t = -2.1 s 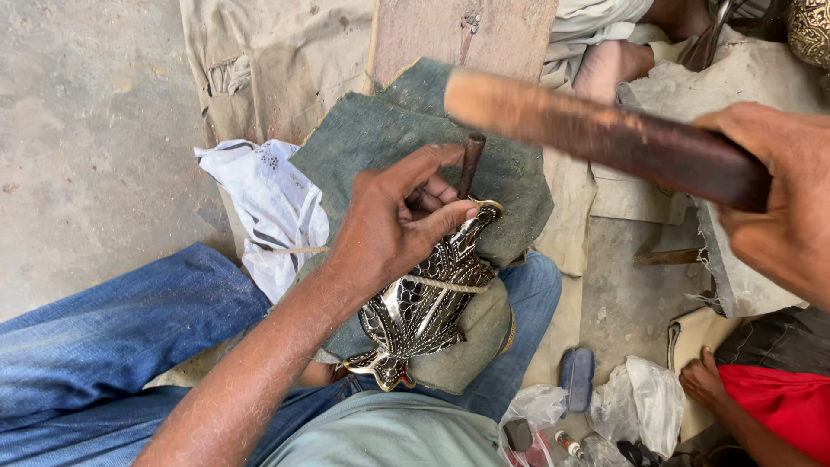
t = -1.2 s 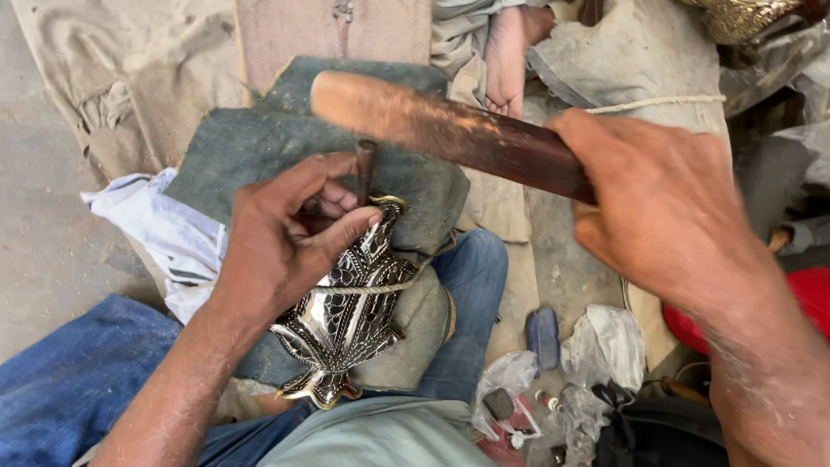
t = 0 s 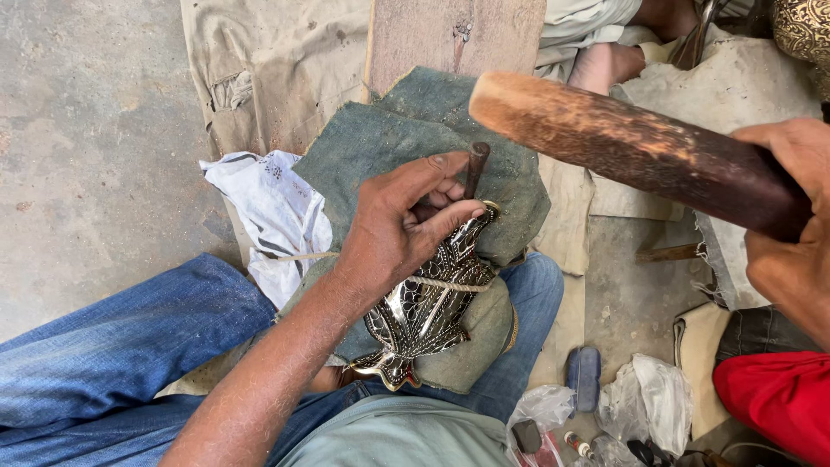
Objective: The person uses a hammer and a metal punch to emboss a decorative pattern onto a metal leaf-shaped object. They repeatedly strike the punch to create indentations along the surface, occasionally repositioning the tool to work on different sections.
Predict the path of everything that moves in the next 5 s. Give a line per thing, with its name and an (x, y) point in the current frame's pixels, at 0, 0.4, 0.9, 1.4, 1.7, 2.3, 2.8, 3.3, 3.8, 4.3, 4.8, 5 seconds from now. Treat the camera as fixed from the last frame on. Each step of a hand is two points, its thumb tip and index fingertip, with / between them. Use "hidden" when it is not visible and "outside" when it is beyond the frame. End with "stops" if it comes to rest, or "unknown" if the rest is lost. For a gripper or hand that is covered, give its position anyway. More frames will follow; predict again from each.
wooden mallet stick: (642, 149) (719, 104) (658, 161) (650, 147) (689, 134) (795, 123) (634, 164) (617, 254) (678, 299) (605, 293) (616, 294) (607, 287)
dark metal punch: (475, 171) (474, 175) (484, 173) (480, 176) (486, 172) (484, 171) (478, 176) (535, 229) (540, 238) stops
left hand: (478, 214)/(470, 155) (477, 215)/(471, 157) (479, 213)/(476, 157) (480, 214)/(478, 155) (480, 211)/(479, 151) (480, 209)/(481, 149) (474, 209)/(477, 151) (523, 247)/(536, 217) (529, 258)/(549, 222) (517, 255)/(545, 225) (519, 256)/(548, 224) (520, 254)/(545, 218)
right hand: (753, 207)/(739, 158) (742, 212)/(717, 161) (738, 215)/(725, 158) (739, 215)/(723, 166) (746, 210)/(729, 164) (742, 214)/(722, 176) (726, 248)/(717, 210) (553, 321)/(572, 298) (599, 361)/(643, 326) (607, 351)/(649, 322) (622, 349)/(661, 326) (616, 339)/(649, 316)

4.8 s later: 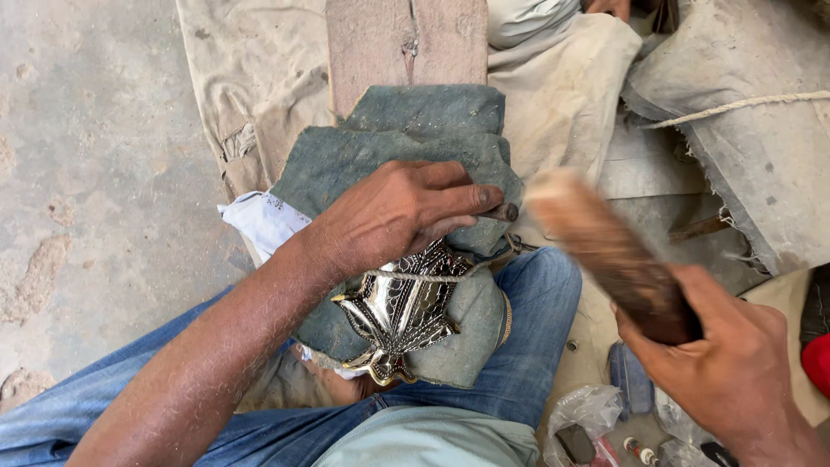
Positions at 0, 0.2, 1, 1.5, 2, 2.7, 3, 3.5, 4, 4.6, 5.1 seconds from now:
wooden mallet stick: (612, 257) (599, 251) (641, 249) (659, 244) (761, 255) (675, 243) (596, 250) (676, 249) (600, 249) (618, 245) (605, 235)
dark metal punch: (497, 211) (495, 207) (495, 208) (497, 210) (497, 208) (493, 206) (486, 204) (490, 208) (484, 203) (487, 199) (475, 202)
left hand: (479, 226)/(502, 194) (479, 225)/(499, 188) (480, 225)/(500, 190) (479, 223)/(504, 192) (478, 223)/(498, 193) (477, 220)/(500, 188) (476, 221)/(502, 188) (471, 219)/(494, 189) (469, 218)/(490, 186) (462, 214)/(488, 180) (464, 216)/(483, 182)
right hand: (629, 313)/(664, 282) (619, 303)/(648, 273) (618, 302)/(653, 275) (622, 305)/(659, 283) (632, 304)/(661, 283) (630, 300)/(663, 271) (633, 296)/(664, 268) (640, 294)/(666, 262) (638, 291)/(664, 261) (644, 288)/(667, 251) (648, 282)/(677, 242)

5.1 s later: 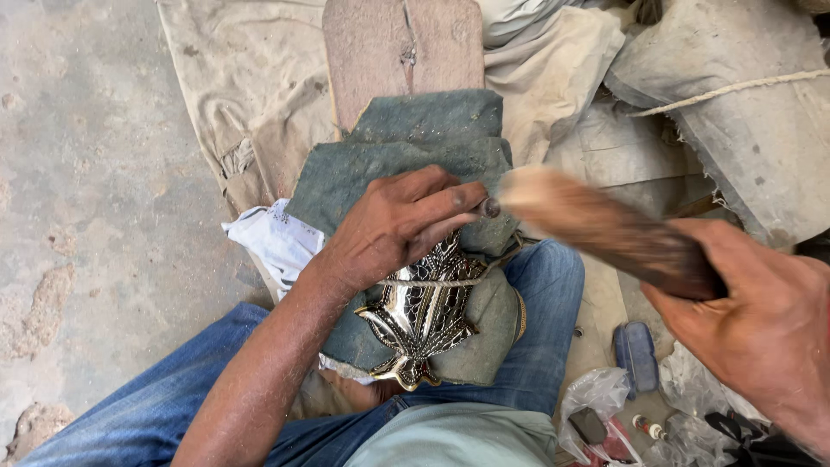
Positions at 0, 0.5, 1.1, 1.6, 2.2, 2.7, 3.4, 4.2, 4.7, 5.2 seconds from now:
wooden mallet stick: (610, 231) (647, 221) (663, 211) (708, 188) (712, 189) (770, 157) (624, 208) (704, 216) (451, 167) (570, 247)
dark metal punch: (482, 209) (482, 208) (477, 202) (478, 195) (472, 200) (474, 196) (467, 195) (464, 197) (326, 230) (418, 201)
engraved leaf-shaped metal vase: (423, 297) (423, 297) (423, 297) (423, 297) (423, 297) (423, 297) (423, 297) (423, 297) (412, 296) (410, 311)
left hand: (472, 223)/(489, 189) (473, 222)/(483, 190) (474, 218)/(483, 184) (474, 216)/(481, 181) (470, 218)/(477, 184) (471, 218)/(471, 185) (465, 216)/(468, 182) (463, 214)/(468, 182) (359, 238)/(330, 217) (443, 251)/(427, 202)
right hand: (654, 275)/(680, 235) (653, 270)/(679, 231) (653, 265)/(674, 230) (656, 260)/(679, 227) (660, 269)/(683, 238) (667, 263)/(673, 249) (656, 261)/(669, 228) (653, 273)/(690, 254) (447, 228)/(495, 206) (531, 268)/(544, 257)

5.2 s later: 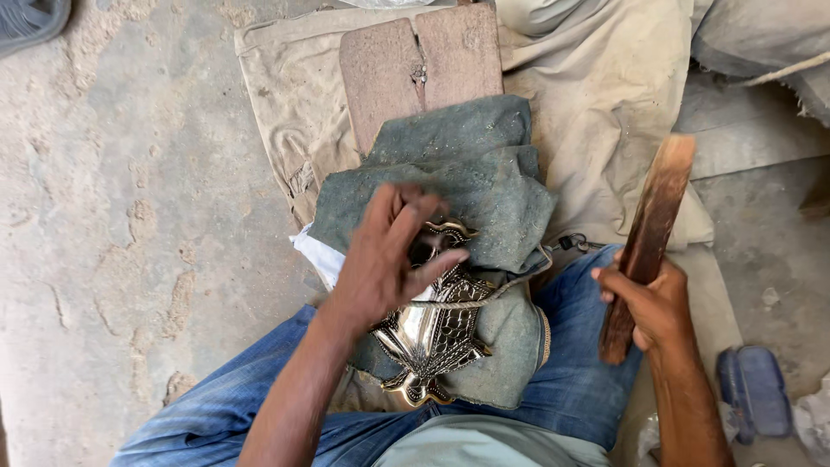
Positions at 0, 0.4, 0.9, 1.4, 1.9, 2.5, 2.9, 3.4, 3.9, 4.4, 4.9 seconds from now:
wooden mallet stick: (646, 246) (592, 275) (647, 251) (646, 239) (657, 222) (737, 310) (638, 270) (623, 218) (710, 189) (798, 142) (695, 199)
dark metal punch: (421, 208) (331, 202) (450, 218) (448, 222) (444, 225) (321, 216) (440, 219) (442, 222) (443, 212) (442, 218) (453, 221)
left hand: (451, 256)/(430, 208) (333, 212)/(338, 189) (460, 243)/(450, 215) (457, 242)/(451, 209) (455, 244)/(448, 211) (351, 227)/(330, 214) (444, 249)/(436, 209) (450, 245)/(444, 208) (450, 239)/(443, 199) (445, 241)/(443, 205) (449, 238)/(449, 207)
right hand: (596, 272)/(613, 259) (565, 283)/(577, 275) (611, 303)/(628, 264) (691, 299)/(690, 238) (682, 287)/(686, 234) (623, 336)/(646, 328) (604, 335)/(618, 312) (701, 271)/(710, 221) (727, 268)/(751, 228) (744, 261)/(763, 266) (727, 264)/(722, 195)

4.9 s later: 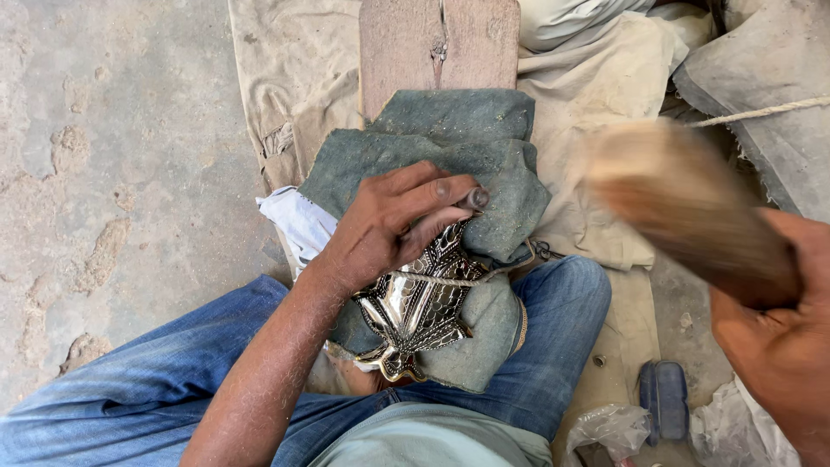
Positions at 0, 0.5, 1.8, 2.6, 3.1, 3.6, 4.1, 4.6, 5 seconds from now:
wooden mallet stick: (694, 214) (696, 264) (696, 177) (794, 163) (693, 197) (799, 132) (698, 184) outside outside
dark metal punch: (472, 201) (393, 145) (489, 184) (494, 188) (494, 183) (488, 183) (488, 176) (479, 165) (488, 169)
left hand: (464, 218)/(473, 186) (417, 186)/(404, 143) (475, 204)/(493, 160) (479, 209)/(499, 162) (478, 208)/(498, 162) (477, 207)/(490, 161) (476, 203)/(490, 162) (476, 195)/(483, 140) (478, 191)/(486, 145)
right hand: (710, 275)/(720, 213) (624, 316)/(635, 297) (703, 288)/(743, 224) (742, 270)/(766, 223) (750, 264)/(766, 229) (735, 254)/(762, 214) (734, 239)/(755, 211) outside (787, 228)/(806, 189)

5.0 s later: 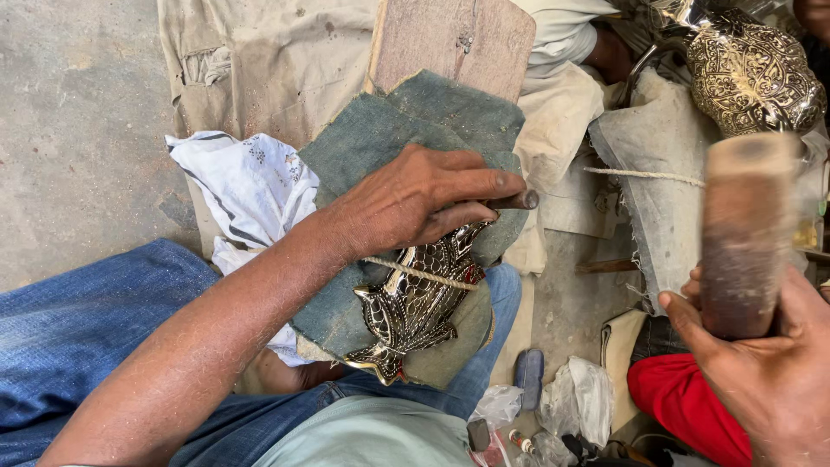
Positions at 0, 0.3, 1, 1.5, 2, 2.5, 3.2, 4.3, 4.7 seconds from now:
wooden mallet stick: (746, 236) (719, 227) (675, 228) (640, 233) (692, 228) (719, 227) (726, 222) (475, 306) (491, 311)
dark metal punch: (514, 201) (512, 205) (512, 200) (514, 203) (514, 202) (513, 204) (508, 201) (448, 181) (514, 222)
left hand: (495, 218)/(520, 178) (493, 220)/(524, 182) (495, 218)/(524, 179) (497, 217)/(527, 182) (497, 219)/(525, 183) (498, 221)/(525, 185) (494, 218)/(519, 180) (463, 220)/(457, 184) (510, 244)/(522, 220)
right hand: (689, 304)/(706, 282) (741, 267)/(727, 259) (685, 286)/(702, 247) (695, 289)/(702, 248) (692, 281)/(709, 255) (695, 280)/(720, 244) (685, 279)/(696, 238) (444, 322)/(458, 300) (468, 334)/(476, 309)

